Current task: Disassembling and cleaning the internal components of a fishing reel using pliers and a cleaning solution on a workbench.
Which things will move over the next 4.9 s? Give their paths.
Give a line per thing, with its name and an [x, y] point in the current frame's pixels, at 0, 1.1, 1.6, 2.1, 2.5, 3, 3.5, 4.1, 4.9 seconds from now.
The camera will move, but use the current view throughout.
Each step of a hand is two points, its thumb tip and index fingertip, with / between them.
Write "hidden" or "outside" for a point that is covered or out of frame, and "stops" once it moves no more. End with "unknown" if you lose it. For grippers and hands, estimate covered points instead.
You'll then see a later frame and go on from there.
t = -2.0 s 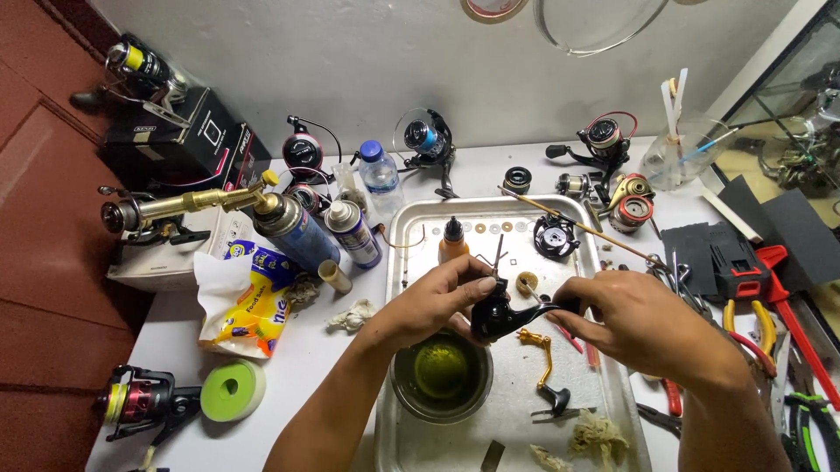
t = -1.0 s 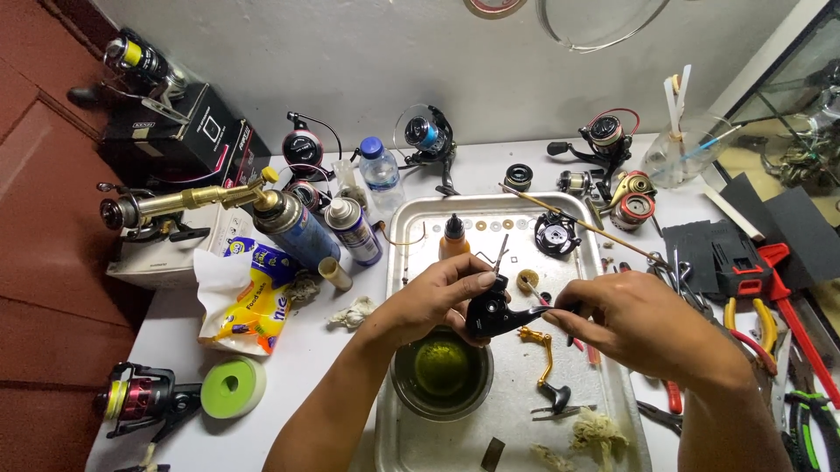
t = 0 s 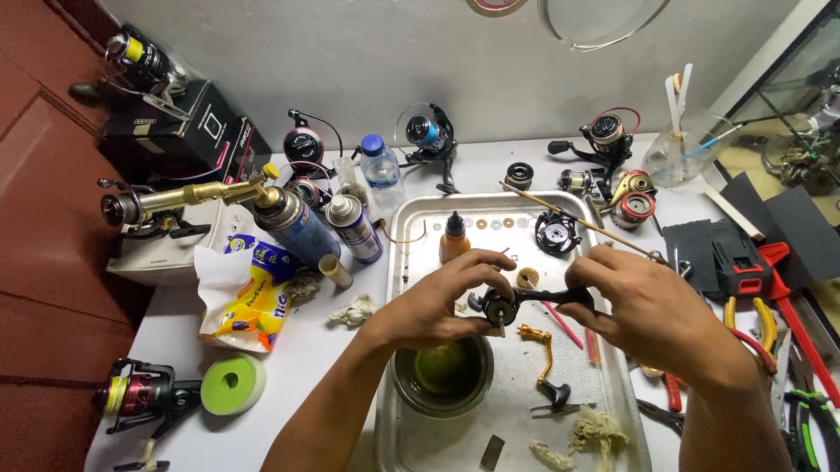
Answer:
black fishing reel body: [503, 305] [542, 385] [527, 395] [524, 396] [524, 398] [514, 378] [485, 376] [443, 372] [439, 355]
round steel bowl: [442, 370] [442, 370] [442, 365] [435, 354] [377, 337] [330, 354] stops
crumpled stained rag: [598, 430] [598, 430] [598, 430] [598, 430] [598, 430] [598, 430] [598, 430] [598, 430] [596, 450]
left hand: [499, 336]/[511, 301] [454, 323]/[458, 294] [426, 329]/[427, 310] [410, 317]/[413, 305] [348, 305]/[353, 291] [304, 327]/[305, 312] [296, 325]/[299, 313] [300, 325]/[302, 311] [391, 354]/[387, 327]
right hand: [560, 314]/[570, 293] [597, 399]/[601, 400] [577, 405]/[577, 404] [574, 403]/[575, 404] [575, 403]/[576, 406] [565, 385]/[566, 389] [536, 378]/[539, 380] [482, 375]/[490, 373] [613, 461]/[612, 452]

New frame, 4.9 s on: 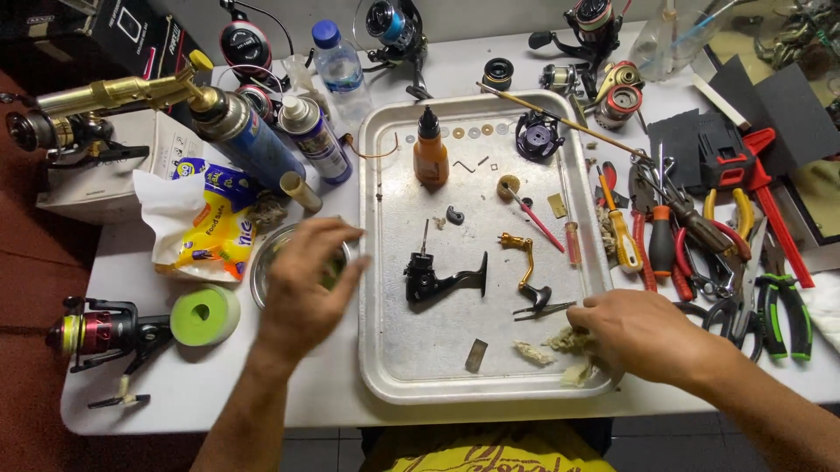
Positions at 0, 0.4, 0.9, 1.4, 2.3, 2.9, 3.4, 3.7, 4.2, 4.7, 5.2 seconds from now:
crumpled stained rag: [575, 344] [490, 258] [477, 281] [472, 304] [483, 297] [479, 293] [480, 295] [479, 294] [485, 301] [497, 282] [519, 310]
left hand: [366, 260]/[360, 233] [500, 283]/[489, 255] [480, 295]/[475, 266] [456, 308]/[477, 296] [474, 291]/[482, 278] [496, 299]/[487, 272] [480, 286]/[488, 274] [487, 285]/[484, 281] [474, 294]/[490, 281] [475, 286]/[468, 242] [497, 338]/[505, 283]
right hand: [592, 349]/[591, 341] [511, 271]/[502, 259] [499, 286]/[491, 276] [501, 286]/[487, 270] [494, 289]/[485, 266] [499, 286]/[487, 273] [491, 299]/[484, 275] [492, 299]/[484, 277] [488, 311]/[485, 285] [517, 293]/[505, 276] [534, 317]/[514, 294]

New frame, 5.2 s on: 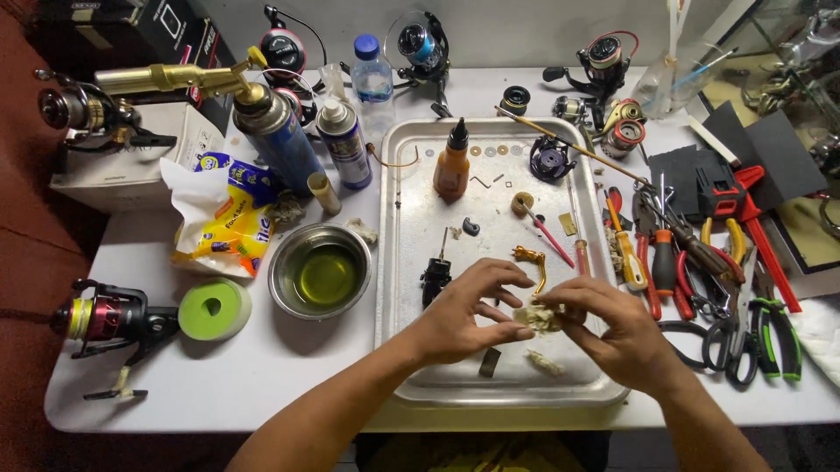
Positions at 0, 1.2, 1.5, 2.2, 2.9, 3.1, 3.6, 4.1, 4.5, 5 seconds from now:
crumpled stained rag: [537, 317] [590, 357] stops
gold bail wire with black arm: [394, 164] [394, 164] [382, 159] [377, 142] [482, 241] [492, 263] [493, 290] stops
left hand: [527, 336]/[533, 286] [471, 256]/[473, 247] [481, 266]/[470, 264] [465, 251]/[447, 254] [433, 230]/[441, 208] [465, 254]/[471, 235] [508, 294]/[501, 256] [503, 293]/[495, 269] [506, 289]/[494, 282] [509, 294]/[494, 282]
right hand: [556, 322]/[540, 298] [534, 265]/[530, 251] [415, 171]/[422, 188] [400, 129]/[403, 154] [509, 248]/[514, 287] [514, 270]/[512, 288] [508, 275]/[507, 302] [504, 284]/[494, 300] [507, 284]/[503, 280] [504, 277]/[511, 309]

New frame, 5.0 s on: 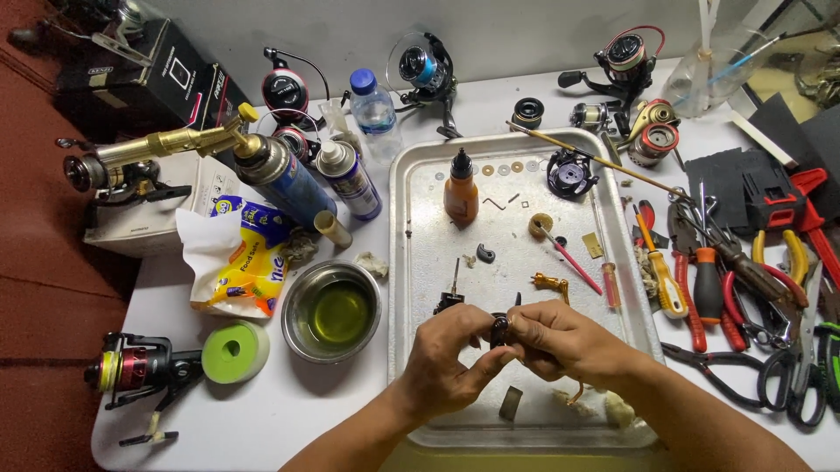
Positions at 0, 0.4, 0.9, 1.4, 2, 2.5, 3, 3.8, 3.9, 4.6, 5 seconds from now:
gold bail wire with black arm: [503, 330] [500, 342] [498, 346] [505, 337] [482, 306] [500, 306] [483, 276] [468, 265] [468, 267] [477, 272] [483, 275]
orange and black screwdriver: [707, 285] [707, 285] [707, 285] [707, 285] [707, 285] [707, 285] [707, 285] [707, 285] [707, 285] [724, 263] [719, 263]
left hand: [513, 352]/[497, 336] [502, 347]/[503, 335] [501, 351]/[493, 332] [485, 336]/[517, 323] [471, 315]/[478, 308] [509, 319]/[494, 314] [493, 292]/[482, 290] [471, 288]/[475, 284] [470, 288]/[474, 284] [479, 293]/[483, 288] [485, 294]/[488, 296]
right hand: [513, 321]/[524, 354] [507, 337]/[503, 378] [493, 351]/[500, 373] [497, 356]/[489, 378] [533, 284]/[518, 299] [708, 266]/[712, 255] [697, 292]/[706, 285] [706, 295]/[724, 298] [703, 292]/[723, 298] [686, 295]/[714, 293] [674, 289]/[702, 295]

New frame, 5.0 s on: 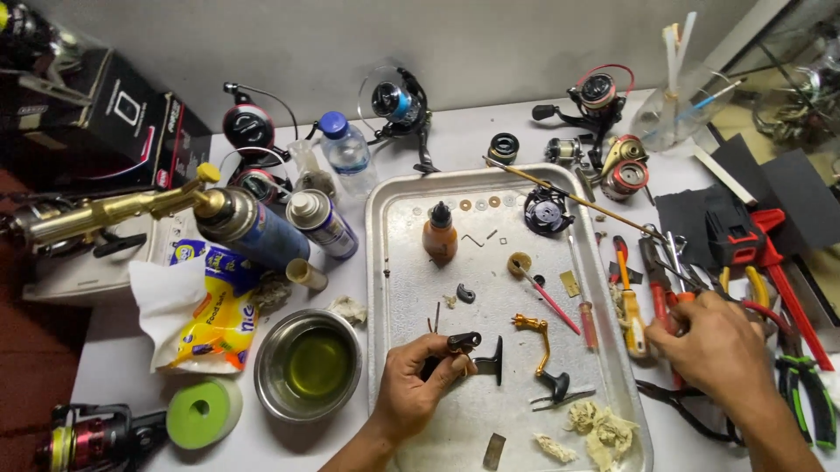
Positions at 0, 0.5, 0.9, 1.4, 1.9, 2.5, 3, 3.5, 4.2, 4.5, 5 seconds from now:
gold bail wire with black arm: [463, 346] [459, 343] [470, 340] [486, 310] [475, 308] [476, 303] [469, 326] [463, 337] [465, 336] [464, 341] [465, 346]
red-handled combination pliers: [658, 278] [703, 277] [590, 350] [534, 355] [509, 363] [514, 354] [526, 363] [524, 367] stops
orange and black screwdriver: [685, 304] [691, 341] stops
left hand: [466, 359]/[469, 358] [465, 364]/[467, 354] [471, 350]/[465, 339] [480, 323]/[480, 315] [463, 321]/[469, 314] [476, 334]/[466, 310] [462, 336]/[472, 300] [464, 327]/[475, 315] [465, 324]/[474, 312] [464, 332]/[473, 320] [459, 334]/[472, 325]
right hand: [644, 328]/[669, 332] [732, 356]/[734, 348] [648, 454]/[593, 389] [567, 454]/[562, 441] [537, 464]/[542, 447] [538, 438]/[547, 431] [558, 440]/[577, 431] [563, 443]/[577, 424] [547, 449]/[575, 430] stops

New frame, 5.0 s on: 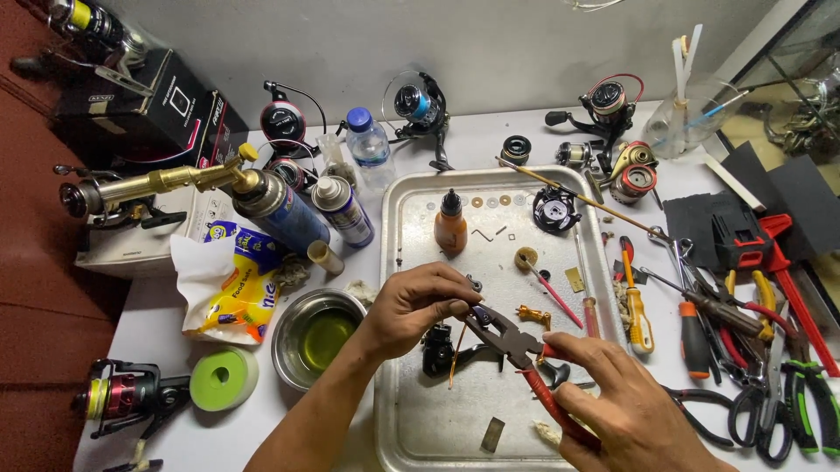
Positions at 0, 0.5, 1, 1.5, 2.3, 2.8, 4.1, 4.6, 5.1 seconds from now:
gold bail wire with black arm: [469, 320] [467, 321] [468, 319] [466, 313] [463, 261] [448, 278] [495, 296] [520, 354] [521, 340]
red-handled combination pliers: [518, 346] [526, 347] [524, 343] [518, 336] [520, 307] [489, 324] [510, 354] [531, 408] [530, 398]
left hand: [463, 306]/[476, 299] [469, 304]/[482, 293] [467, 299]/[478, 294] [465, 294]/[473, 284] [516, 374]/[519, 322] [521, 339]/[558, 335] [528, 410]/[546, 410] outside [493, 469]/[555, 470]
right hand: [542, 427]/[572, 407] [572, 424]/[581, 420] [546, 423]/[573, 407] [550, 422]/[560, 399] [523, 374]/[541, 359] [493, 395]/[514, 386] outside/[541, 444] [559, 341]/[537, 342] [553, 325]/[538, 334]

